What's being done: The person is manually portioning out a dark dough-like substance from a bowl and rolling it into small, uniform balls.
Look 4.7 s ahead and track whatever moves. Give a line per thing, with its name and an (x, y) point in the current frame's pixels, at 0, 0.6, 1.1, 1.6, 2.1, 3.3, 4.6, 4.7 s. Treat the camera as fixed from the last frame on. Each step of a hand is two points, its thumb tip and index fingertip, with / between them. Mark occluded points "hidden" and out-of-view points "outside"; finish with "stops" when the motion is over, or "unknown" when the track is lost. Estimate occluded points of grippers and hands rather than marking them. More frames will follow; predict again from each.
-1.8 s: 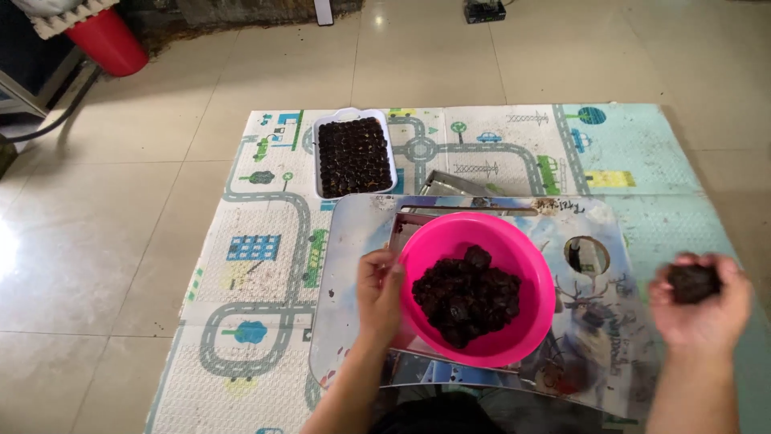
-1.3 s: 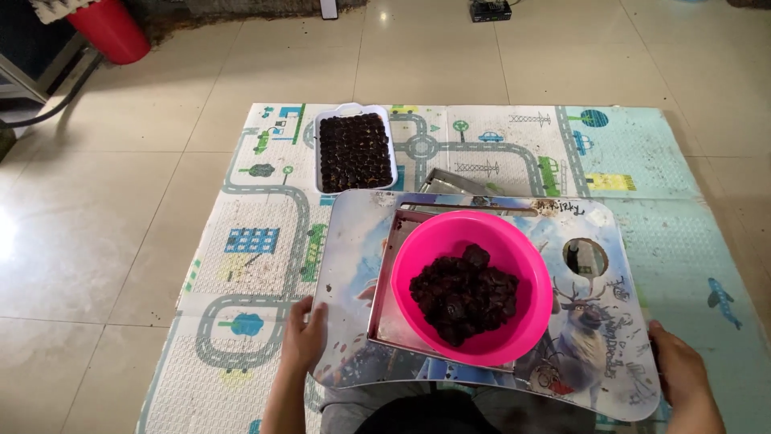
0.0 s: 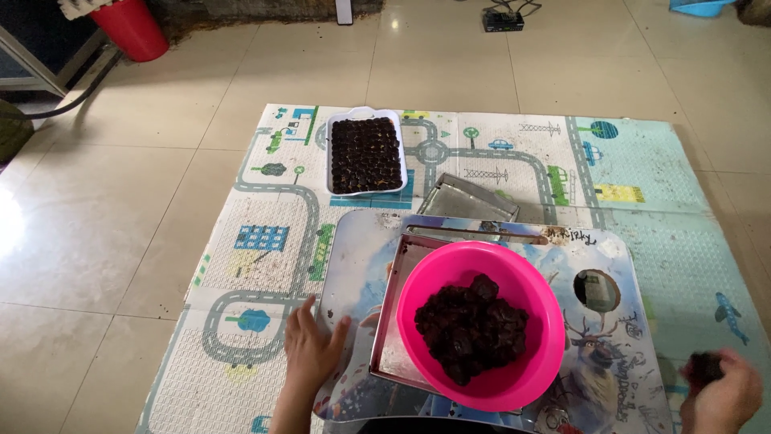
dark dough ball: (705, 369) (453, 290) (447, 286) (484, 283) (502, 311) (474, 297) (480, 303) (486, 302)
blue cartoon-printed lap table: (489, 325) (472, 329) stops
left hand: (347, 322)/(312, 298) (378, 231)/(379, 227) (378, 235)/(378, 232) (389, 242)/(388, 239) stops
right hand: (730, 368)/(723, 350) (446, 310)/(440, 285) (431, 292)/(448, 290) (475, 300)/(472, 267) (499, 287)/(499, 294) (468, 320)/(460, 276) (465, 312)/(467, 290) (469, 305)/(465, 291)

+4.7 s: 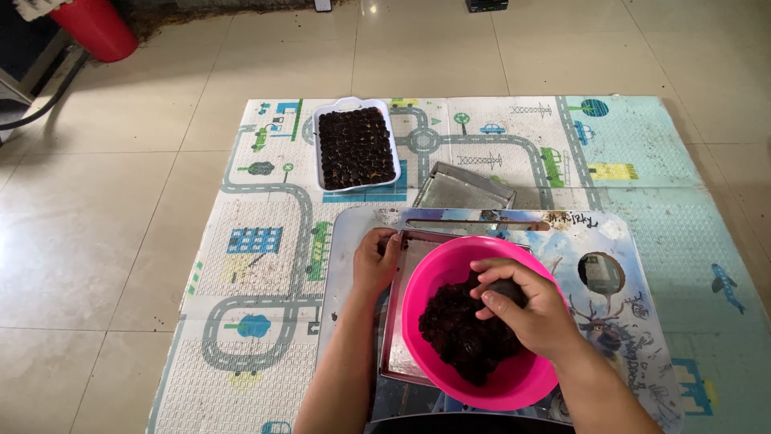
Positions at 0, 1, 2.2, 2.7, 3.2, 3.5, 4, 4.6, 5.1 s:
dark dough ball: (505, 295) (506, 299) (509, 293) (500, 293) (443, 290) stops
right hand: (486, 299)/(480, 285) (481, 314)/(493, 288) (498, 304)/(489, 280) (472, 301)/(489, 295) (467, 327)/(457, 294) (459, 372)/(432, 350) (448, 343)/(430, 321) (455, 347)/(437, 326) (452, 356)/(436, 318)

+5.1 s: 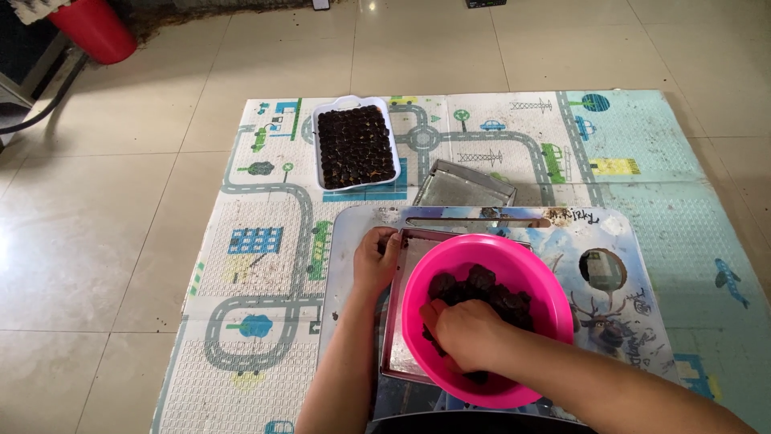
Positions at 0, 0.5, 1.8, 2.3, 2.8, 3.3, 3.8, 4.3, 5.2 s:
dark dough ball: hidden hidden hidden (427, 335) (478, 310) (486, 301) stops
right hand: (453, 354)/(437, 315) (447, 340)/(436, 312) (442, 336)/(437, 321) (437, 352)/(432, 326) (479, 328)/(460, 312) (478, 290)/(475, 288) (464, 305)/(457, 287) (464, 307)/(461, 293) (472, 295)/(463, 284)

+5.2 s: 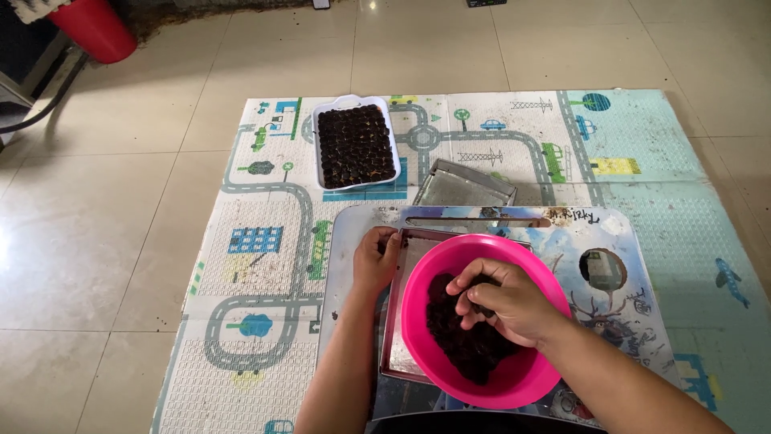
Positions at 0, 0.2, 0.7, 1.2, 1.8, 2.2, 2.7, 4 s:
dark dough ball: (483, 297) (484, 286) (467, 292) (478, 292) (489, 291) (482, 295) (507, 313) (505, 312)
right hand: (471, 295)/(462, 284) (453, 292)/(464, 287) (458, 293)/(446, 265) (477, 289)/(448, 268) (462, 296)/(469, 304) (469, 292)/(459, 276) (468, 324)/(502, 326) (499, 285)/(497, 293)

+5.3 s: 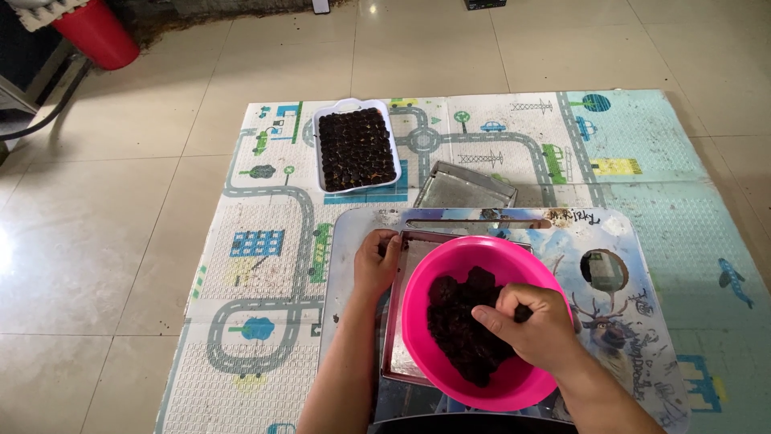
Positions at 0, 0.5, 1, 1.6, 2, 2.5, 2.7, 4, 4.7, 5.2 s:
dark dough ball: (522, 313) (508, 314) (482, 300) (507, 298) (495, 291) (512, 294) (527, 303) (513, 307) (497, 308) (513, 305)
right hand: (483, 315)/(508, 328) (474, 317)/(499, 328) (473, 315)/(467, 286) (472, 309)/(492, 303) (490, 312)/(484, 280) (497, 300)/(488, 285) (487, 301)/(518, 313) (477, 306)/(508, 317) (507, 306)/(476, 294) (505, 320)/(498, 298)

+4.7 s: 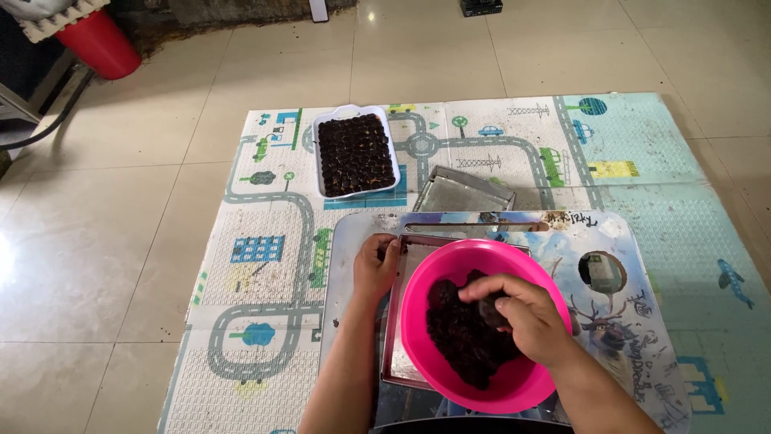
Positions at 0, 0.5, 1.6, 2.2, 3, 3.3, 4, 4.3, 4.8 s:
dark dough ball: (495, 310) (511, 307) (496, 285) (520, 307) (507, 292) (537, 311) (492, 298) (520, 311) (491, 294)
right hand: (505, 308)/(474, 296) (502, 322)/(496, 300) (488, 302)/(492, 269) (496, 302)/(503, 323) (507, 297)/(490, 274) (508, 301)/(516, 315) (488, 314)/(472, 289) (493, 307)/(510, 323) (484, 311)/(486, 278)

